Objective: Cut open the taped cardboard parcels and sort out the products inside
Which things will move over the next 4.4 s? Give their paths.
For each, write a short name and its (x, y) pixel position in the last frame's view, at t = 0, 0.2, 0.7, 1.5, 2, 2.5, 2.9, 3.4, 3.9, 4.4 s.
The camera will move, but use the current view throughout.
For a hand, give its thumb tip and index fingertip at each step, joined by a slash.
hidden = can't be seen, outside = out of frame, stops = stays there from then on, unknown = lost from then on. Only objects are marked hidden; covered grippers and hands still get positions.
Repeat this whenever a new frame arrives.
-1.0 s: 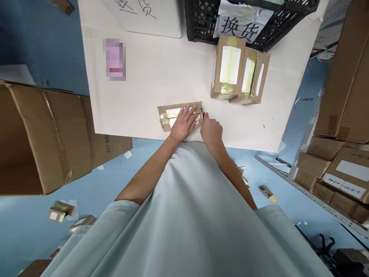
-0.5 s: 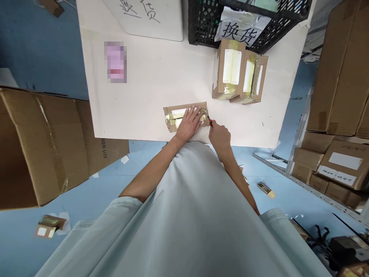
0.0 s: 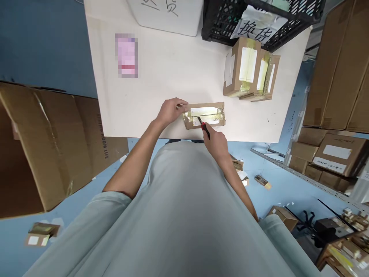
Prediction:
small taped cardboard box: (204, 115) (204, 116) (202, 116) (205, 116) (202, 116) (191, 117) stops
red and black utility knife: (205, 129) (191, 126) (188, 125) (232, 126) (227, 127) stops
left hand: (187, 107)/(188, 103) (187, 110)/(189, 106) (187, 110)/(190, 106) (184, 109)/(187, 106) (181, 114)/(174, 108) (184, 128)/(183, 117) (184, 124)/(184, 119) (181, 126)/(184, 125) (183, 124)/(184, 126) (176, 133)/(180, 132)
right hand: (206, 132)/(206, 124) (192, 130)/(194, 122) (188, 132)/(190, 126) (229, 128)/(235, 124) (224, 118)/(220, 116) (205, 113)/(201, 109) (206, 113)/(202, 112) (205, 116)/(204, 112) (204, 112)/(203, 108) (211, 101)/(208, 95)

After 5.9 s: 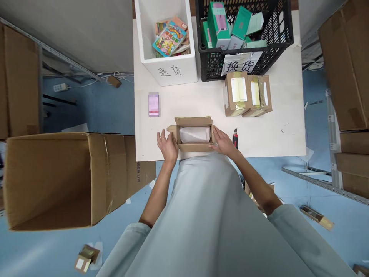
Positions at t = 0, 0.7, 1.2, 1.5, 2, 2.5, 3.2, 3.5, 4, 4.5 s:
small taped cardboard box: (194, 135) (192, 132) (194, 134) (197, 136) (190, 147) stops
white foam wrap: (194, 135) (190, 133) (191, 132) (192, 132) (193, 130) (191, 133) (193, 135) (192, 136) (192, 134) (182, 149)
orange booklet with landscape picture: hidden hidden hidden hidden hidden hidden (188, 129) (188, 131) (174, 116) (183, 117)
left hand: (174, 138)/(174, 131) (204, 137)/(204, 139) unknown
right hand: (210, 145)/(213, 129) (209, 145)/(212, 129) (208, 145)/(212, 130) (208, 145)/(211, 129) (203, 139)/(200, 133) (210, 138)/(205, 133) (207, 135)/(205, 130) (206, 135)/(205, 136) (203, 133)/(205, 119) (212, 121)/(212, 112)

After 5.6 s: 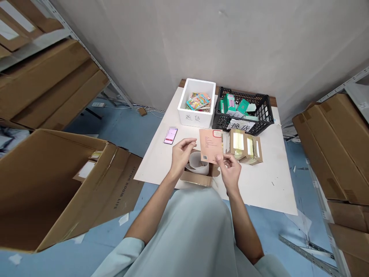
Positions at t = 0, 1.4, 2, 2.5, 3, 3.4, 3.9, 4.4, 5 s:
orange booklet with landscape picture: (212, 146) (211, 157) (211, 157) (210, 155) (210, 159) (211, 150) (199, 180) (196, 106) (195, 97)
left hand: (198, 140)/(196, 140) (209, 152)/(204, 143) (206, 155)/(206, 156) (207, 153)/(199, 151) (204, 156)/(203, 149) (207, 145)/(200, 152) (195, 171)/(194, 168) (182, 112)/(181, 105) (179, 156)/(181, 162)
right hand: (217, 156)/(218, 159) (227, 155)/(221, 152) (226, 156)/(225, 154) (227, 154)/(228, 147) (224, 158)/(223, 152) (221, 150)/(222, 158) (209, 175)/(206, 173) (207, 116)/(206, 110) unknown

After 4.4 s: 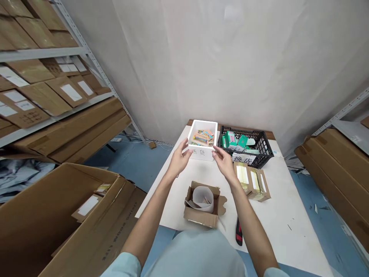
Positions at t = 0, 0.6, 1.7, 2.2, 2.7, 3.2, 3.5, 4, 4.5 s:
cardboard parcel with yellow tape: (243, 178) (243, 178) (243, 178) (243, 178) (243, 178) (241, 175) (239, 176) (220, 189) (212, 197)
left hand: (191, 149)/(190, 144) (185, 190)/(187, 196) unknown

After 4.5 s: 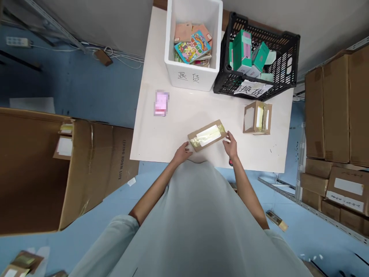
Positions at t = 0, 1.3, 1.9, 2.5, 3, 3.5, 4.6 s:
cardboard parcel with yellow tape: (207, 135) (197, 143) (200, 145) (207, 146) (206, 145) (189, 143) (199, 147)
left hand: (192, 153)/(190, 141) (179, 154)/(178, 147) (183, 147)/(182, 141) (194, 153)/(193, 145) (198, 154)/(196, 143) (171, 144)/(169, 140) (184, 145)/(183, 146)
right hand: (223, 140)/(227, 130) (214, 155)/(212, 152) (217, 149)/(215, 146) (223, 152)/(223, 149) (222, 152)/(222, 148) (196, 156)/(194, 149) (221, 151)/(220, 147)

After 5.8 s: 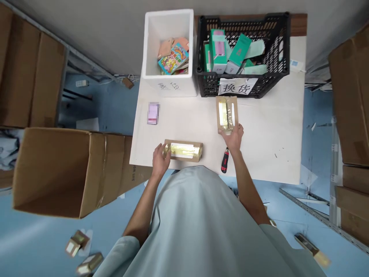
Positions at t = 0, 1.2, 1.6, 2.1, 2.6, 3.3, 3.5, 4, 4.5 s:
red and black utility knife: (225, 160) (200, 160) (175, 159) (168, 158) (171, 158) (192, 162) (203, 167) (206, 164) (208, 165)
cardboard parcel with yellow tape: (183, 151) (175, 153) (174, 156) (174, 156) (174, 157) (182, 159) (184, 159) (187, 158) (187, 159)
left hand: (171, 149)/(168, 144) (161, 155)/(163, 149) (160, 158)/(163, 153) (161, 158)/(164, 153) (161, 158)/(164, 153) (173, 162)/(175, 151) (174, 161)/(176, 151) (189, 164)/(186, 148) (190, 164)/(185, 149)
right hand: (220, 131)/(236, 120) (197, 157)/(201, 158) (173, 160)/(178, 155) (167, 160)/(172, 155) (174, 162)/(176, 157) (194, 165)/(194, 162) (209, 171)/(206, 165) (213, 169)/(209, 165) (212, 167)/(209, 165)

